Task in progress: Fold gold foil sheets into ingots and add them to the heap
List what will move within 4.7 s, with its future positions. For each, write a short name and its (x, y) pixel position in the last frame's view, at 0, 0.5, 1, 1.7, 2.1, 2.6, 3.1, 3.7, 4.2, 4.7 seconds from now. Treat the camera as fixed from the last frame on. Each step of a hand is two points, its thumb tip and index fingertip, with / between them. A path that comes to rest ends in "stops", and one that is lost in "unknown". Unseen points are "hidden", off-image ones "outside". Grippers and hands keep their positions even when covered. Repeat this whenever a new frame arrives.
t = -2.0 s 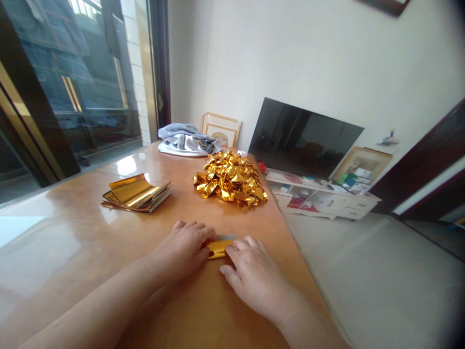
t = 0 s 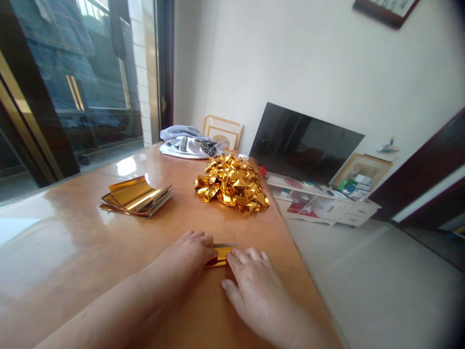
left hand: (214, 263)/(212, 269) (212, 259)/(211, 270) (209, 264)/(213, 271) (208, 266)/(213, 274) (205, 266)/(210, 273) (204, 262)/(206, 271) (199, 261)/(211, 264) (204, 264)/(213, 262) (201, 266)/(209, 269) (200, 265)/(209, 271)
right hand: (226, 280)/(224, 261) (227, 283)/(225, 259) (221, 294)/(227, 257) (212, 300)/(226, 257) (221, 301)/(233, 259) (216, 288)/(219, 262) (196, 306)/(205, 268) (185, 320)/(211, 265) (226, 298)/(241, 263) (229, 268)/(225, 263)

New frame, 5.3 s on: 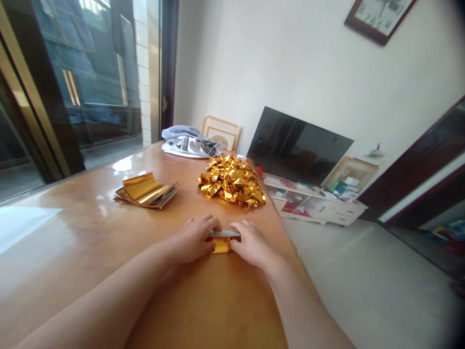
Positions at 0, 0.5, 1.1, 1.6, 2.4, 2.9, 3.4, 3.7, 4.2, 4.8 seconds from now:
left hand: (211, 244)/(219, 237) (211, 244)/(216, 239) (218, 242)/(220, 240) (218, 239)/(215, 237) (213, 239)/(210, 231) (217, 237)/(211, 231) (211, 241)/(210, 235) (200, 243)/(205, 243) (197, 249)/(205, 252) (199, 249)/(205, 251)
right hand: (234, 242)/(229, 232) (236, 243)/(234, 240) (239, 237)/(233, 225) (232, 241)/(228, 242) (228, 256)/(219, 248) (221, 253)/(215, 247) (215, 253)/(212, 252) (215, 253)/(211, 253) (217, 254)/(214, 253) (219, 245)/(220, 248)

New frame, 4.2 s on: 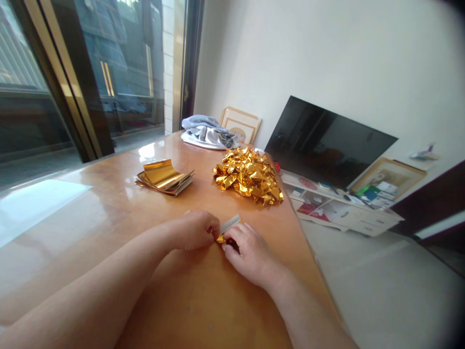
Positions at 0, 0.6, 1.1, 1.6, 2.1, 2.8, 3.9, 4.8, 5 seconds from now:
gold foil sheet: (225, 231) (225, 230) (226, 229) (226, 229) (226, 229) (227, 228) (230, 227) (236, 229) (235, 231)
left hand: (209, 238)/(216, 242) (210, 239)/(216, 242) (216, 235)/(213, 240) (218, 233)/(213, 238) (218, 233)/(212, 237) (219, 231)/(224, 235) (218, 234)/(226, 237) (219, 233)/(228, 238) (220, 234)/(230, 238)
right hand: (227, 246)/(225, 245) (230, 238)/(231, 241) (233, 236)/(233, 241) (233, 236)/(232, 240) (232, 234)/(232, 239) (233, 236)/(228, 236) (236, 250)/(220, 243) (251, 252)/(240, 252) (248, 248)/(239, 247)

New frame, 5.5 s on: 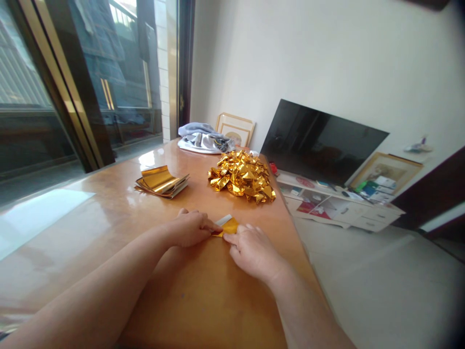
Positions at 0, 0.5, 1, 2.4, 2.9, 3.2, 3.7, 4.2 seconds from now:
gold foil sheet: (227, 227) (227, 227) (226, 227) (233, 232) (236, 230) stops
left hand: (212, 232)/(224, 234) (215, 235)/(224, 233) (215, 228)/(210, 226) (227, 243)/(230, 236) (232, 241)/(233, 243) (233, 237)/(230, 241) (232, 233)/(226, 239) (232, 229)/(225, 237)
right hand: (234, 246)/(224, 242) (235, 246)/(224, 242) (234, 245)/(223, 241) (237, 228)/(238, 224) (246, 228)/(246, 228) (248, 239)/(241, 240) (249, 243)/(242, 241) (243, 238)/(244, 241)

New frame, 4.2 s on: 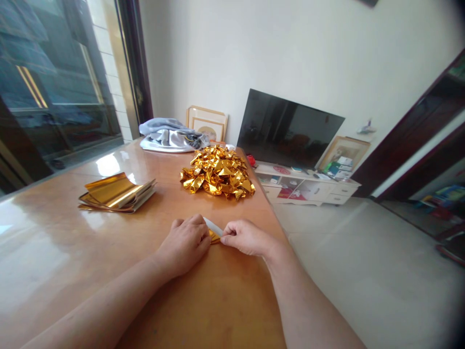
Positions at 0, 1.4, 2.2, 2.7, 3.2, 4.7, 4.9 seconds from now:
left hand: (211, 236)/(204, 245) (211, 234)/(206, 240) (209, 235)/(214, 239) (207, 235)/(214, 240) (204, 236)/(216, 240) (199, 225)/(194, 227) (201, 227)/(198, 228)
right hand: (224, 242)/(225, 245) (225, 241)/(231, 247) (229, 239)/(227, 239) (224, 239)/(226, 237) (215, 240)/(224, 232) (218, 240)/(221, 234) (218, 239)/(217, 238)

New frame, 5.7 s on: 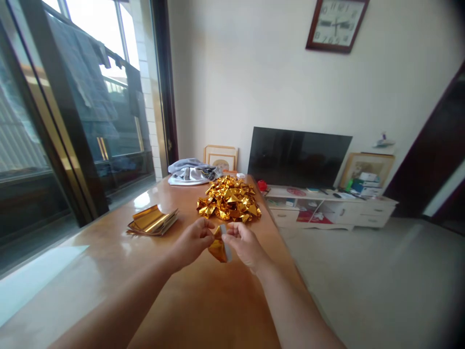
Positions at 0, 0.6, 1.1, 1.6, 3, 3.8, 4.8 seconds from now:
gold foil sheet: (220, 245) (230, 251) (232, 253) (234, 250) (224, 226) (223, 227) (223, 240)
right hand: (225, 236)/(227, 227) (232, 232)/(233, 235) (233, 233)/(234, 236) (233, 228)/(234, 233) (229, 231)/(229, 231) (232, 229)/(227, 235) (225, 240)/(226, 244)

